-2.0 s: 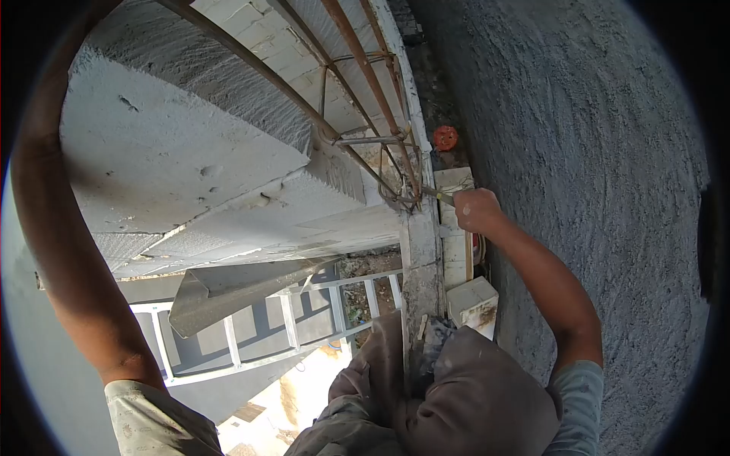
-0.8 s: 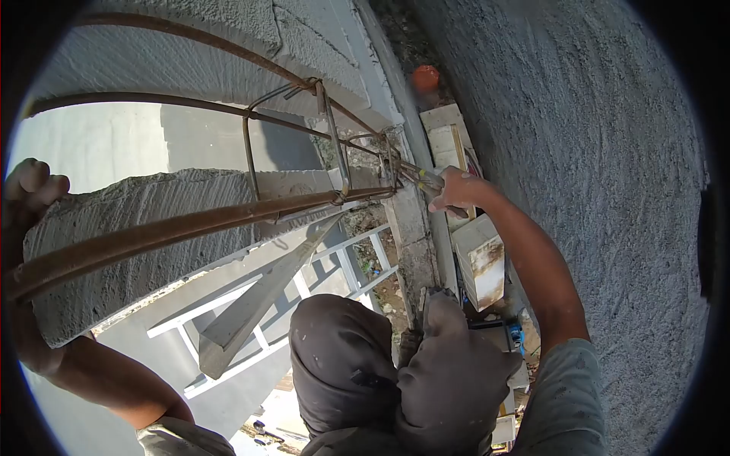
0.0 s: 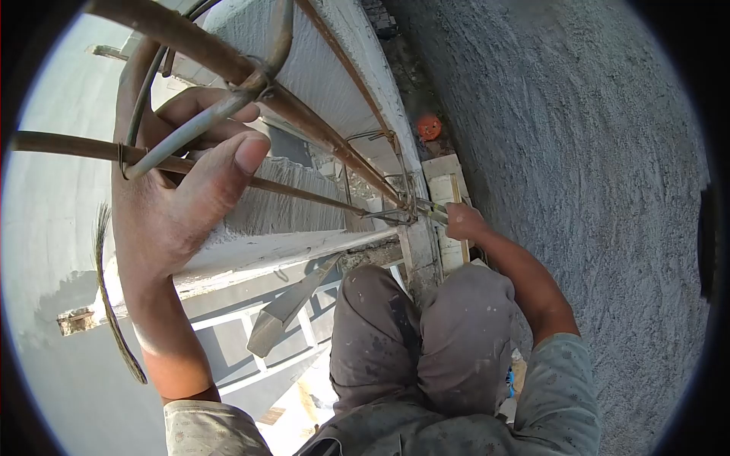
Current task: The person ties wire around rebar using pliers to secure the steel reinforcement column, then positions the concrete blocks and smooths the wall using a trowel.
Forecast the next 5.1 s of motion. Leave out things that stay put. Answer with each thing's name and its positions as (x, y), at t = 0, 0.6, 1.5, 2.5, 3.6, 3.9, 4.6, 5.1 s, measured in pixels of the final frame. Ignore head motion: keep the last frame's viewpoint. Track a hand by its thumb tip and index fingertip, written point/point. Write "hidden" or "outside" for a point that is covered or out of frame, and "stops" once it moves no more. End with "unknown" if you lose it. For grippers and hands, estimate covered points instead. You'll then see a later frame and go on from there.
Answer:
metal pliers with yellow-green bands: (436, 212) (440, 219) hidden hidden hidden (437, 207) (442, 193) (438, 207)
left hand: (265, 142)/(236, 107) (264, 140)/(188, 36) (236, 177)/(152, 61) (309, 157)/(276, 76) (218, 190)/(155, 66) (215, 171)/(160, 54) (238, 162)/(179, 63) (183, 176)/(153, 61)
right hand: (452, 225)/(448, 214) (439, 240)/(443, 238) (445, 231)/(448, 216) (431, 216)/(432, 204) (446, 218)/(444, 208) (446, 231)/(439, 198) (454, 197)/(459, 191) (450, 214)/(454, 205)

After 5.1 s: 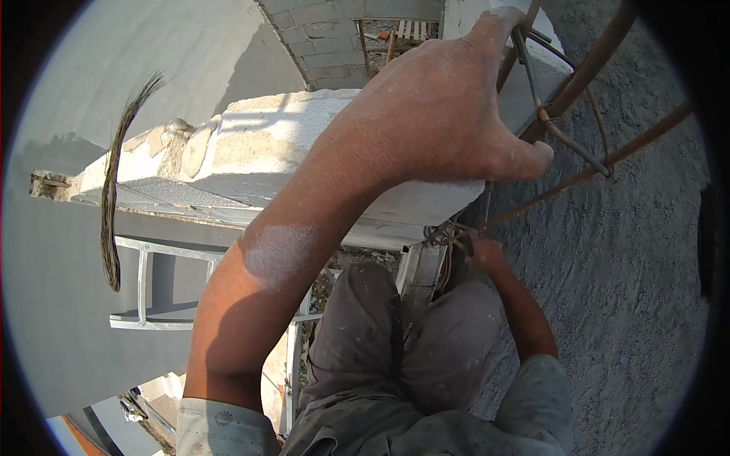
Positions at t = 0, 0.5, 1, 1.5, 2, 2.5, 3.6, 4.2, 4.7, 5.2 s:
metal pliers with yellow-green bands: (462, 242) (460, 249) (459, 262) (599, 253) (583, 193) (577, 199) (584, 204) (614, 190) (616, 236) (598, 256)
left hand: (543, 152)/(497, 27) (543, 167)/(497, 36) (523, 171)/(486, 60) (514, 171)/(480, 38) (532, 192)/(483, 21) (43, 229)/(45, 215) (77, 230)/(65, 189) (251, 105)/(253, 105) (250, 104)/(251, 102) (238, 101)/(244, 89)
right hand: (469, 252)/(475, 246) (458, 263)/(461, 260) (465, 268)/(464, 272) (542, 248)/(555, 221) (533, 189)/(530, 180) (528, 193)/(528, 181) (524, 194)/(524, 189) (531, 202)/(533, 191) (541, 210)/(536, 194) (544, 215)/(539, 198)

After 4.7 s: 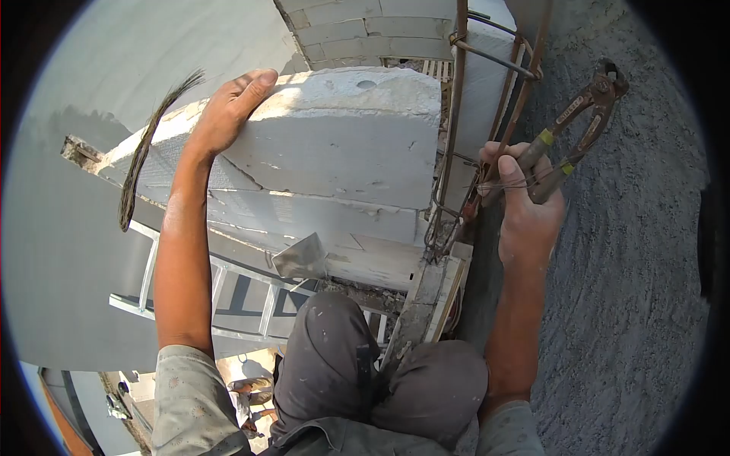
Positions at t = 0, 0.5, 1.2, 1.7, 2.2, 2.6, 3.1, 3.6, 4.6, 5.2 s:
metal pliers with yellow-green bands: (570, 131) (569, 157) (484, 302) (427, 306) (431, 314) (418, 313) (428, 322) stops
short length of tie wire: (513, 185) (524, 186) hidden hidden (409, 295) (411, 277) (433, 302) (456, 284) (458, 285) (468, 269)
left hand: (271, 73)/(274, 85) (263, 72)/(270, 77) (242, 73)/(255, 51) (430, 308)/(422, 309) (401, 300)/(403, 307) (405, 283)/(409, 289) (428, 284)/(433, 284) (459, 272)/(458, 274) (449, 271)/(452, 275) (452, 285)/(444, 269)
right hand: (508, 152)/(505, 146) (514, 160)/(511, 153) (471, 318)/(471, 315) (423, 332)/(437, 320) (427, 328)/(444, 318) (428, 321)/(435, 315) (438, 312)/(440, 310) (462, 296)/(461, 294) (472, 300)/(470, 292) (487, 287)/(483, 284)

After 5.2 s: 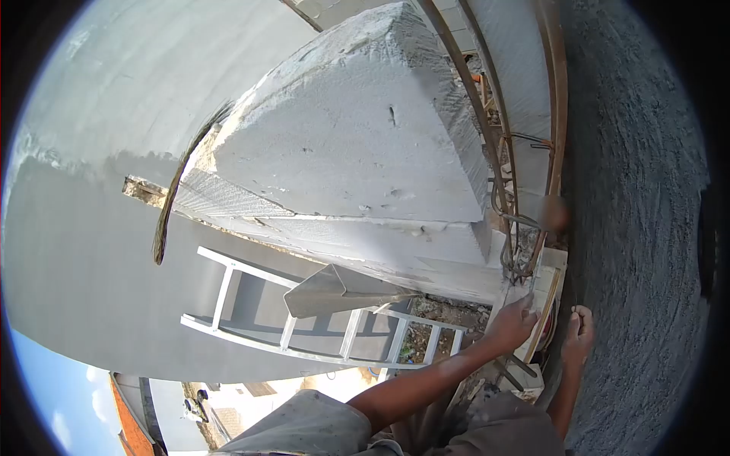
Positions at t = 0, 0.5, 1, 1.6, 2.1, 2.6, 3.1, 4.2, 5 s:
short length of tie wire: (557, 292) (566, 273) (569, 296) (552, 310) (550, 292) (532, 280) stops
left hand: (535, 314)/(528, 293) outside unknown
right hand: (577, 313)/(574, 310) (565, 285)/(560, 284) (572, 301)/(569, 297) (562, 324)/(560, 312) (564, 309)/(561, 300) (545, 285)/(537, 277) (537, 280)/(539, 278) (542, 282)/(540, 276) (534, 283)/(541, 298)

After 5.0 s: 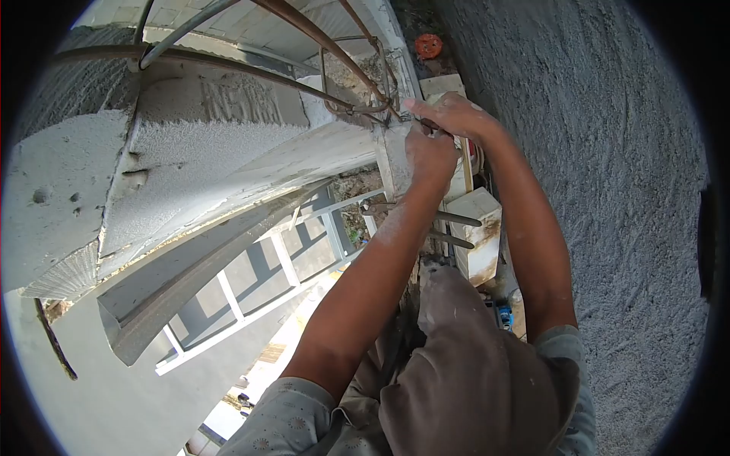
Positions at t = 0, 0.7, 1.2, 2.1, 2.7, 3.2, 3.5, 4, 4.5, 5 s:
metal pliers with yellow-green bands: (433, 222) (433, 222) (433, 222) (413, 219) (476, 135) (464, 123) (459, 123) (469, 130) (463, 139) (460, 146)
left hand: (440, 127)/(439, 122) (402, 132)/(411, 131) (408, 119)/(409, 117) (392, 17)/outside (365, 20)/(382, 9) (364, 20)/(381, 9) (365, 21)/(382, 10) (367, 21)/(381, 10) stops
right hand: (410, 114)/(433, 128) (424, 114)/(420, 113) (418, 121)/(427, 121) (438, 251)/(423, 200) (497, 155)/(482, 130) (490, 144)/(473, 118) (486, 144)/(464, 120) (482, 159)/(478, 141) (480, 160)/(481, 131) (477, 185)/(475, 154)

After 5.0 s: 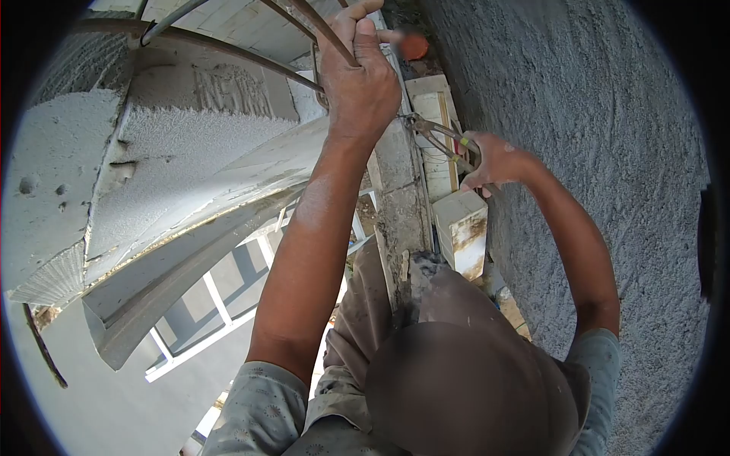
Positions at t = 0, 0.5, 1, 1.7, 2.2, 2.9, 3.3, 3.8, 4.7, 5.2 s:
metal pliers with yellow-green bands: (449, 142) (456, 135) (453, 116) (454, 117) (456, 138) (454, 145) (461, 126) (457, 118) (455, 114) (457, 137)
short length of tie wire: (403, 117) (405, 114) (408, 113) (409, 111) (409, 112) (408, 113) (413, 113) (417, 109) (420, 106) (412, 112)
right hand: (467, 181)/(464, 151) (470, 160)/(481, 153) (489, 141)/(489, 113) (489, 144)/(488, 115) (485, 173)/(485, 143) (475, 187)/(477, 167) (492, 145)/(497, 126) (501, 146)/(498, 114) (501, 132)/(494, 106) (486, 180)/(487, 161)

